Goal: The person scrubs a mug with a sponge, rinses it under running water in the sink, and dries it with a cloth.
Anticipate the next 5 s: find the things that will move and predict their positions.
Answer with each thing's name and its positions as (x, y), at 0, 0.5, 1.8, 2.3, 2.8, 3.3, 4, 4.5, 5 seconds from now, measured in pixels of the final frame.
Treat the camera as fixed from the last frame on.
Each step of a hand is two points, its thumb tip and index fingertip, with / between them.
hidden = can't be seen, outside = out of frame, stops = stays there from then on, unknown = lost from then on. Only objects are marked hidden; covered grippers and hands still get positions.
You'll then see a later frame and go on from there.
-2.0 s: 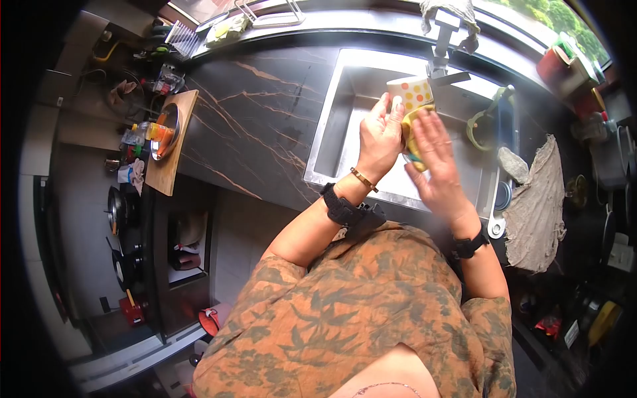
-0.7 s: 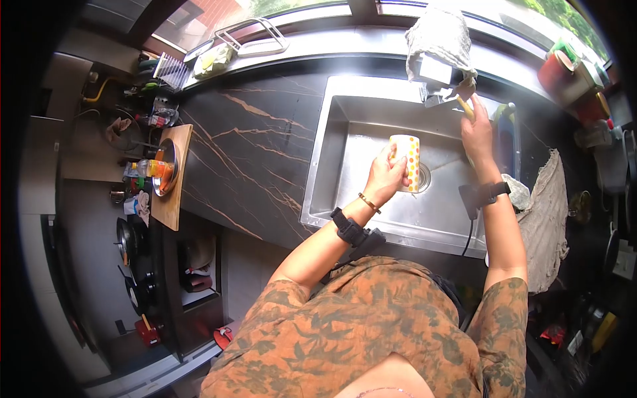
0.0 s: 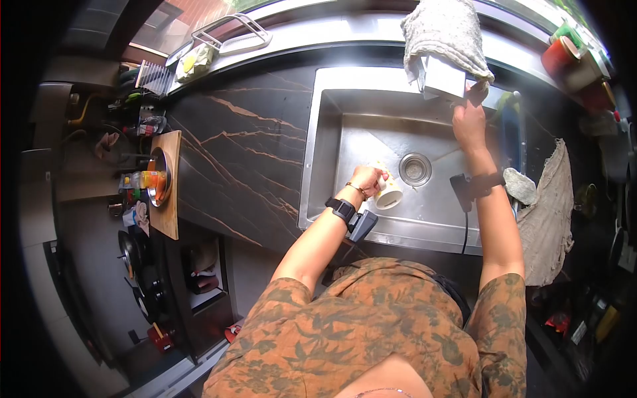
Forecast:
polka-dot mug: (387, 193) (390, 169) stops
left hand: (383, 171)/(384, 170) (369, 168)/(372, 165) (287, 210)/(286, 203) (290, 211)/(290, 204) (293, 211)/(293, 203) (297, 209)/(297, 202) (302, 208)/(302, 200) (304, 208)/(303, 201) unknown
right hand: (462, 108)/(461, 87) (461, 114)/(457, 96) (427, 117)/(408, 110) (425, 107)/(415, 124) (411, 119)/(404, 120) (427, 116)/(405, 121) (416, 117)/(412, 113) (424, 110)/(417, 126) (404, 122)/(396, 118)

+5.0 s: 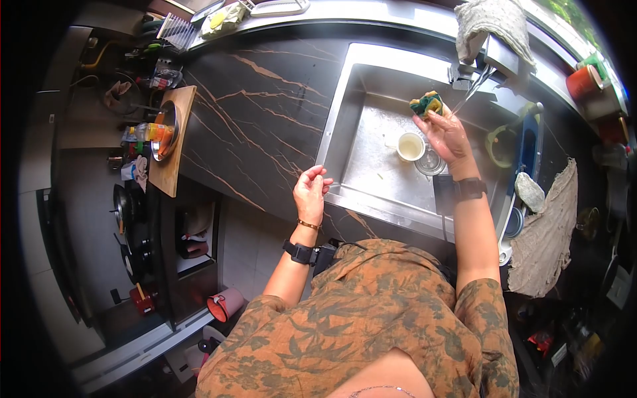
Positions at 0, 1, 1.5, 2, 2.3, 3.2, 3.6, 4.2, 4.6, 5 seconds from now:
yellow and green sponge: (427, 105) (447, 103) (445, 108) (442, 114) (443, 112) (434, 128) (440, 112) (447, 123) (438, 117) (440, 115)
right hand: (436, 103)/(429, 99) (455, 99)/(440, 107) (449, 109)/(440, 99) (459, 105)/(446, 101) (450, 106)/(442, 102) (445, 103)/(437, 99) (458, 102)/(442, 98) (463, 98)/(450, 111) (452, 96)/(432, 99) (466, 105)/(439, 97)

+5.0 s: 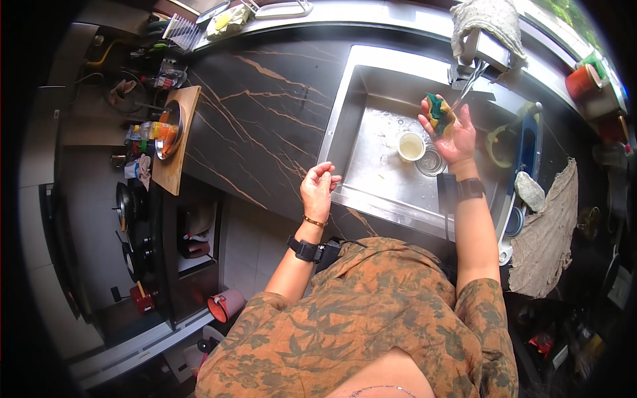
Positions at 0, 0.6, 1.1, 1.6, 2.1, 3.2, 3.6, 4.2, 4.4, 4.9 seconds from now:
yellow and green sponge: (439, 113) (443, 113) (436, 122) (436, 120) (472, 106) (482, 148) (563, 176) (590, 164) (566, 184) hidden
right hand: (465, 104)/(438, 97) (463, 111)/(441, 95) (447, 113)/(432, 105) (445, 98)/(437, 111) (475, 103)/(473, 99) (503, 130)/(491, 144) (574, 170)/(562, 173) (591, 164)/(595, 160) (569, 187)/(576, 177) (537, 197)/(545, 190)

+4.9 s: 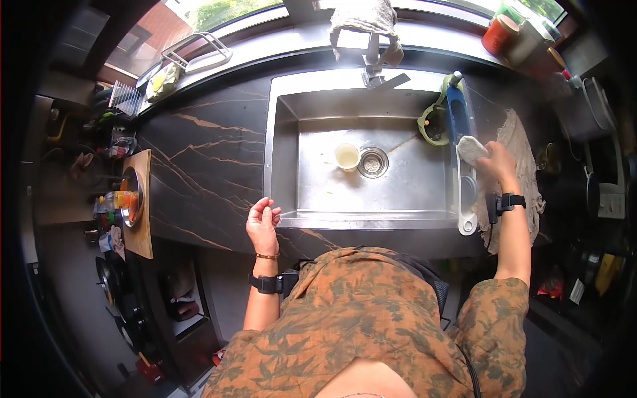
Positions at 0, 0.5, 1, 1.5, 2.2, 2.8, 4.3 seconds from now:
polka-dot mug: (347, 157) (347, 157) (347, 157) (347, 157) (347, 157) (362, 141) (343, 123)
white scrubbing pad: (473, 151) (458, 121) (459, 120) (457, 118) stops
right hand: (481, 158)/(487, 148) (463, 126)/(470, 121) (464, 126)/(477, 109) (430, 121)/(436, 98) (370, 131)/(378, 114) (372, 140)/(374, 137) (356, 118)/(356, 131)

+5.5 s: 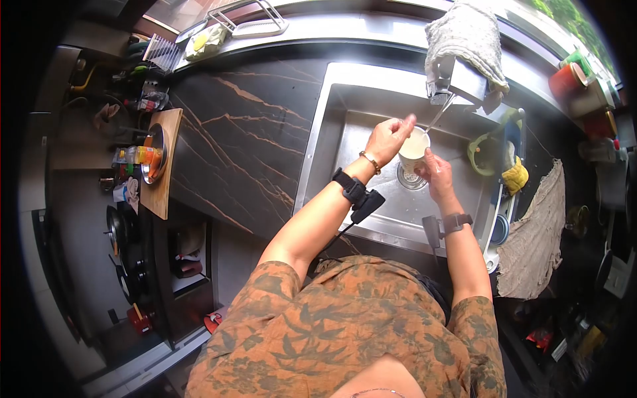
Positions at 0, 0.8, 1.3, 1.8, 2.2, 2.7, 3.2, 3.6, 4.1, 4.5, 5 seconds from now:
polka-dot mug: (413, 149) (417, 147) (419, 139) (408, 141) (427, 142) (448, 145) (427, 147) (435, 150) (410, 140) (412, 134) (413, 143)
left hand: (407, 118)/(401, 137) (313, 191)/(313, 190) (330, 197)/(329, 196) stops
right hand: (428, 150)/(421, 163) (433, 144)/(431, 160) (433, 143)/(425, 149) (442, 143)/(433, 152) (451, 157)/(445, 159) (464, 162)/(461, 164) (449, 157)/(443, 151) (454, 156)/(450, 163) (449, 142)/(441, 161) (427, 147)/(421, 157) (424, 155)/(420, 165)

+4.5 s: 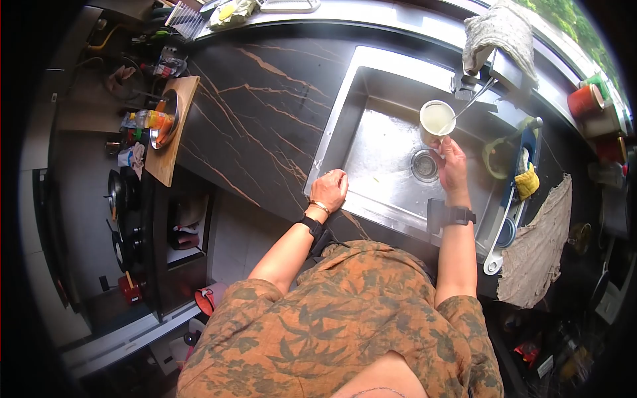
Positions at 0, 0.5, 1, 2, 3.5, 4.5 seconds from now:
polka-dot mug: (437, 122) (436, 132) (432, 139) (428, 146) (427, 147) (426, 114)
left hand: (345, 176)/(343, 176) (345, 176)/(343, 176) (345, 177)/(343, 176) (355, 169)/(317, 141) (356, 174)/(360, 167) (400, 180)/(405, 176)
right hand: (448, 138)/(441, 148) (444, 147)/(438, 156) (444, 148)/(436, 157) (440, 150)/(434, 159) (437, 157)/(433, 166) (432, 114)/(431, 120)

